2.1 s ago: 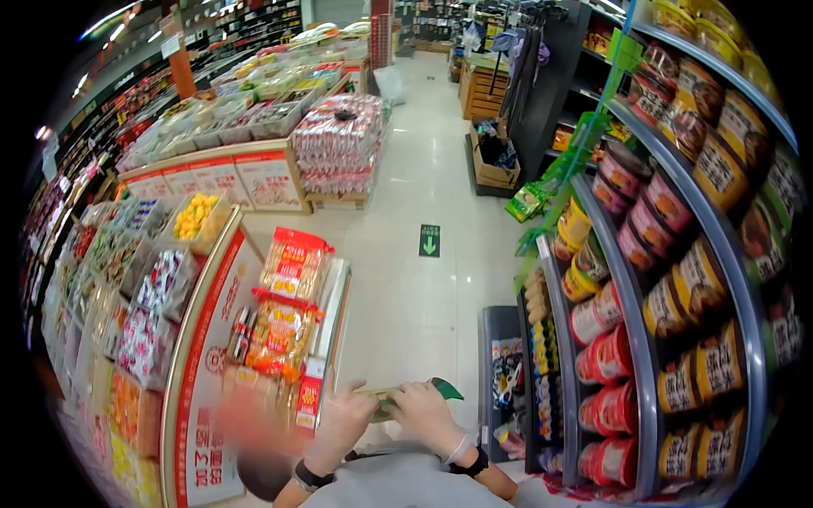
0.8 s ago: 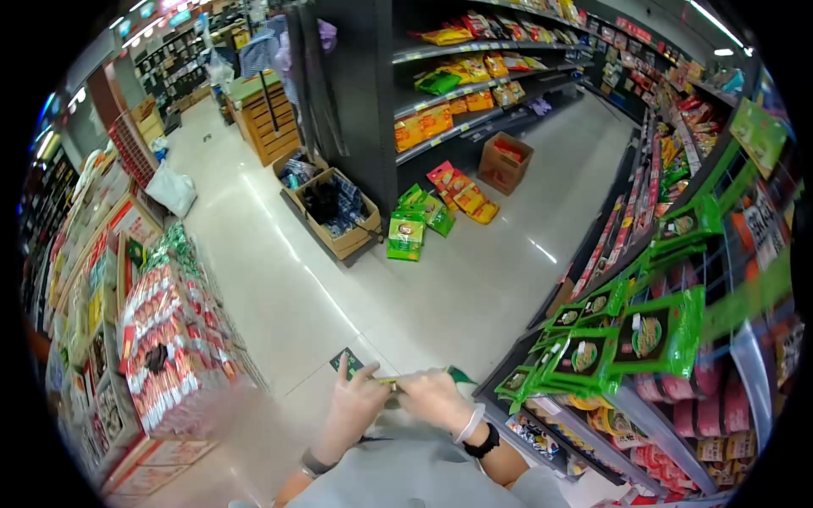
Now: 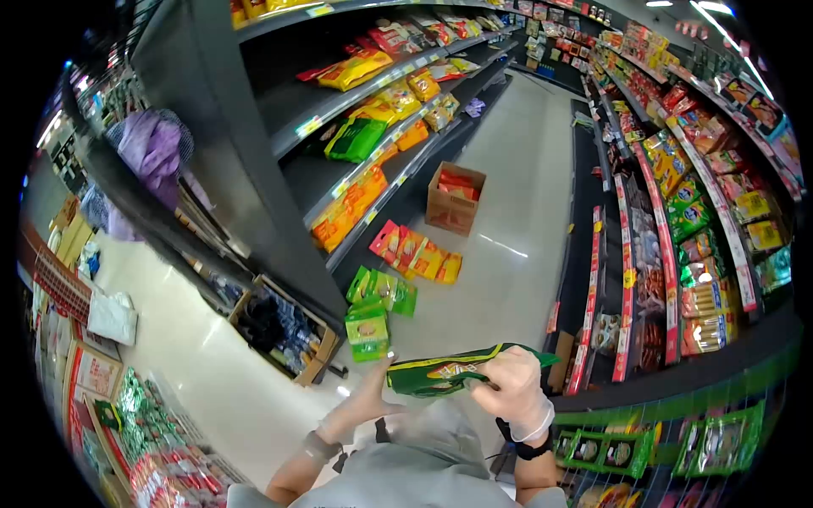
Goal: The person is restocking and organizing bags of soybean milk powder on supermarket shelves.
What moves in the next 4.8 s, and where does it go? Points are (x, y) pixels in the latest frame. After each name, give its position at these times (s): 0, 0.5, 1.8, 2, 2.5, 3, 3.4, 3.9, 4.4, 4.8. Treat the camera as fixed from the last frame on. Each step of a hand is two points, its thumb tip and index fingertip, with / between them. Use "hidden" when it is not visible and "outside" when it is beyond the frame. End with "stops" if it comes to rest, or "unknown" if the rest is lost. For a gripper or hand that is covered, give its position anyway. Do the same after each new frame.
green soybean milk powder bag: (455, 371) (478, 183) (432, 117) (425, 94) (433, 99) (426, 93) (423, 101) (438, 97) (453, 112) (461, 111)
left hand: (406, 405)/(393, 354) (453, 251)/(437, 233) (421, 131)/(415, 134) (422, 105)/(418, 110) (427, 100)/(423, 109) (421, 106)/(418, 120) (432, 101)/(427, 111) (449, 103)/(445, 107) (461, 123)/(455, 119) (442, 116)/(446, 130)
right hand: (475, 378)/(484, 375) (490, 181)/(489, 177) (486, 88)/(488, 85) (474, 99)/(466, 104) (472, 116)/(464, 115) (470, 96)/(462, 86) (477, 98)/(465, 91) (477, 89)/(465, 97) (490, 120)/(479, 124) (494, 118)/(488, 120)

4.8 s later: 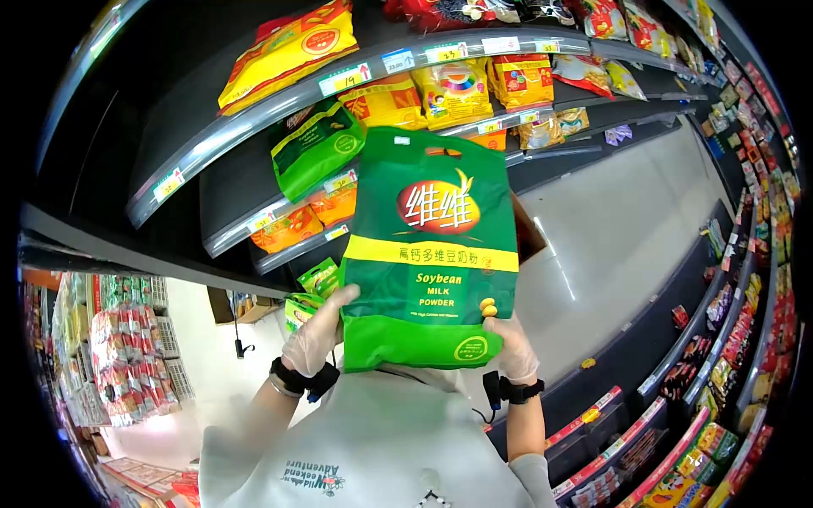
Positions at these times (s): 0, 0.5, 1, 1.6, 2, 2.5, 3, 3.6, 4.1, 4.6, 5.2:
green soybean milk powder bag: (432, 249) (489, 284) (541, 319) (610, 339) (644, 363) (627, 323) (538, 284) (298, 278) (300, 271) (274, 254) (262, 260)
left hand: (335, 272)/(368, 274) (396, 362)/(410, 328) (457, 385)/(461, 368) (511, 391)/(522, 351) (384, 299)/(391, 299) (368, 287)/(380, 292) (296, 299)/(317, 302) (232, 320)/(252, 327) (255, 317)/(260, 307) (239, 292)/(249, 295) (215, 286)/(240, 296)
right hand: (483, 320)/(480, 302) (514, 355)/(516, 338) (537, 370)/(532, 350) (588, 375)/(582, 353) (580, 380)/(609, 374) (559, 361)/(602, 355) (513, 348)/(537, 328) (344, 319)/(344, 315) (347, 297)/(345, 302) (321, 257)/(329, 263) (314, 249)/(328, 250)

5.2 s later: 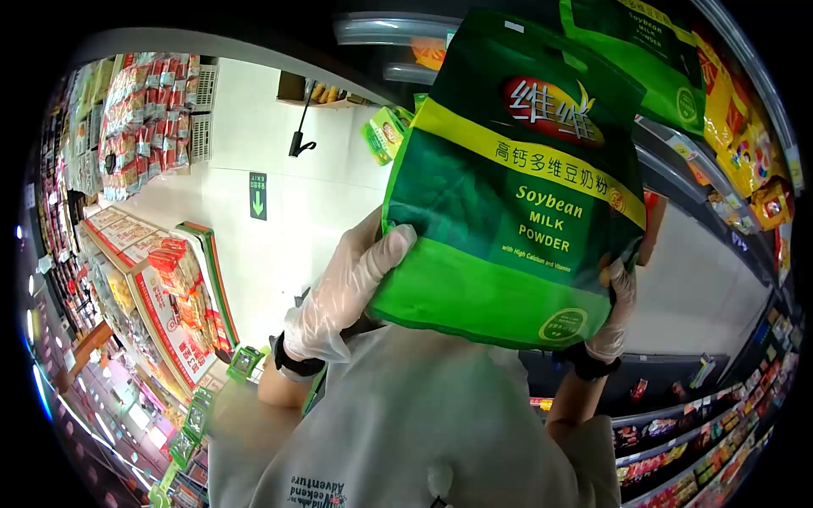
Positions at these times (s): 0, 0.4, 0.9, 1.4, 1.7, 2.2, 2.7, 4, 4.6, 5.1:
green soybean milk powder bag: (518, 184) (489, 204) (486, 206) (485, 208) (486, 205) (489, 197) (484, 202) (501, 176) (469, 179) (438, 196)
left hand: (407, 222)/(421, 212) (370, 259)/(389, 222) (362, 273)/(385, 228) (348, 269)/(375, 225) (347, 258)/(374, 222) (357, 250)/(380, 220) (357, 249)/(378, 222) (400, 213)/(404, 209) (380, 226)/(379, 222) (350, 243)/(352, 241)
right hand: (612, 260)/(603, 242) (602, 277)/(586, 271) (593, 290)/(583, 272) (587, 300)/(583, 274) (589, 299)/(584, 275) (589, 285)/(584, 262) (592, 281)/(583, 285) (569, 258)/(564, 241) (522, 239)/(516, 241) (487, 237)/(482, 226)

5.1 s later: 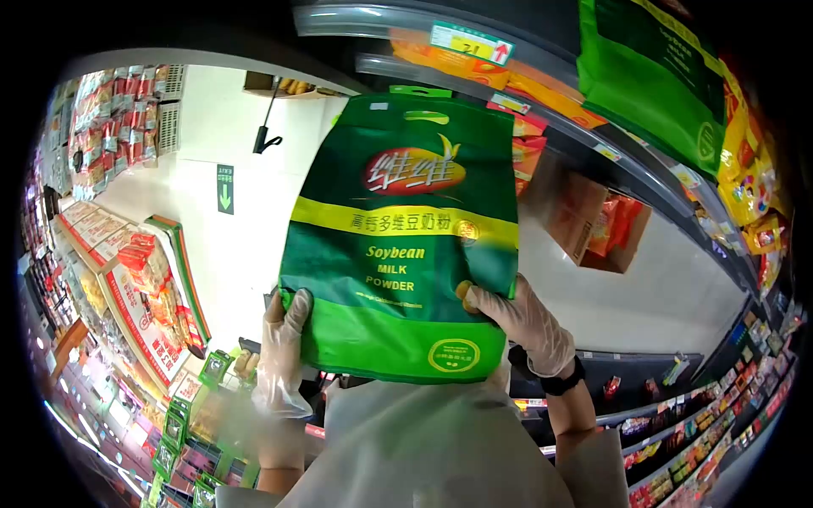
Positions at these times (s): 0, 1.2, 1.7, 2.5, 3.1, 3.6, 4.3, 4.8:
green soybean milk powder bag: (406, 235) (561, 295) (500, 324) (514, 309) (519, 304) (523, 297) (541, 320) (604, 316)
green soybean milk powder bag: (654, 70) (654, 70) (658, 72) (647, 65) (535, 24) outside outside outside
left hand: (304, 290)/(308, 279) (581, 126)/(540, 114) (589, 83)/(596, 89) (596, 40)/(592, 50) outside outside (276, 72)/(273, 68) (545, 206)/(536, 225)
right hand: (463, 292)/(457, 272) (567, 301)/(559, 303) (512, 338)/(508, 337) (530, 327)/(524, 323) (533, 312)/(527, 311) (533, 305)/(524, 305) (556, 333)/(548, 331) (615, 376)/(603, 361)

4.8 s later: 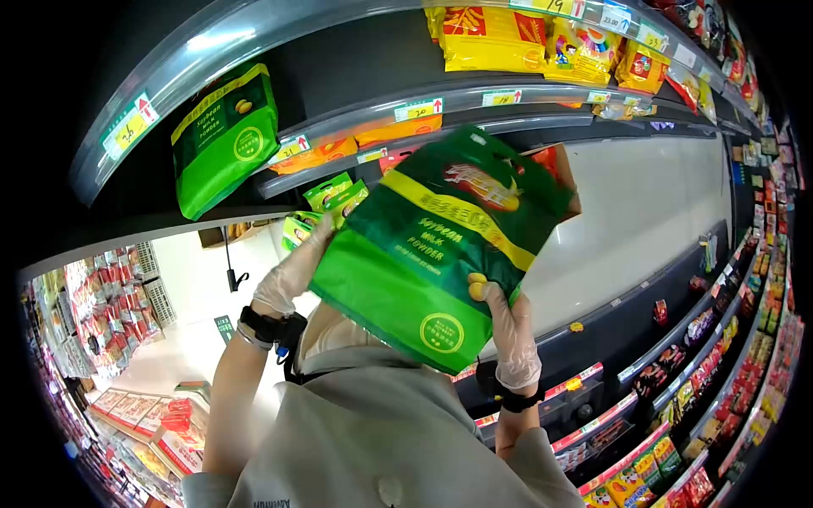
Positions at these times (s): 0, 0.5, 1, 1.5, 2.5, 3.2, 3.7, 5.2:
green soybean milk powder bag: (438, 244) (438, 229) (429, 216) (409, 225) (266, 204) (417, 246) (491, 359) (58, 119)
left hand: (328, 211)/(361, 223) (361, 284)/(363, 263) (354, 287)/(351, 272) (348, 302)/(339, 285) (238, 271)/(233, 277) (216, 233)/(218, 220) (305, 399)/(279, 291) unknown
right hand: (493, 279)/(477, 276) (488, 288)/(476, 294) (481, 285)/(474, 285) (479, 279)/(473, 278) (349, 207)/(351, 192) (470, 294)/(478, 289) (596, 469)/(595, 444) unknown

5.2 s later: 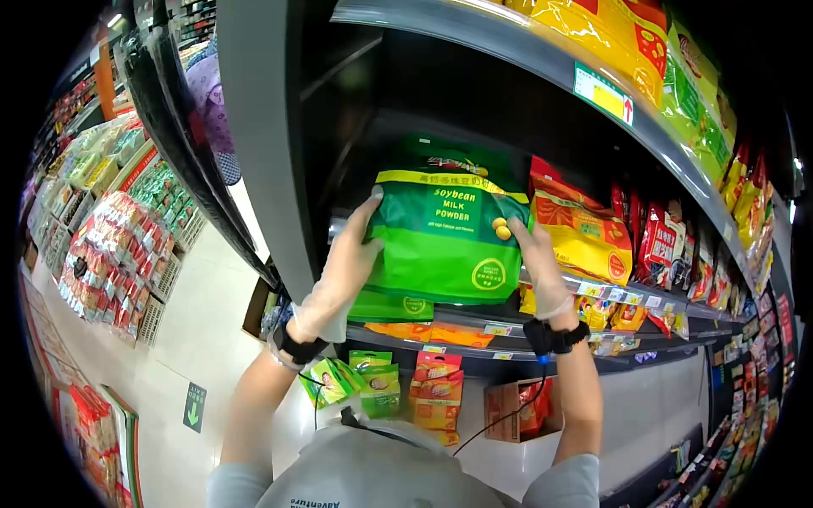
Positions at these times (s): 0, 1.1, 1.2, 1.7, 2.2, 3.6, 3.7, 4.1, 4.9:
green soybean milk powder bag: (448, 213) (513, 249) (525, 270) (517, 315) (512, 321) (490, 335) (490, 333) (494, 334) (466, 345)
left hand: (374, 239)/(376, 195) (427, 310)/(416, 291) (446, 335)/(442, 318) (447, 352)/(442, 338) (443, 358)/(437, 344) (431, 354)/(444, 343) (431, 354)/(441, 340) (439, 357)/(432, 332) (429, 378)/(412, 337)
right hand: (512, 217)/(502, 218) (583, 308)/(585, 293) (588, 341)/(597, 325) (553, 376)/(546, 375) (552, 376)/(542, 380) (526, 420)/(523, 415) (526, 413)/(524, 410) (518, 376)/(528, 364) (500, 344)/(495, 335)

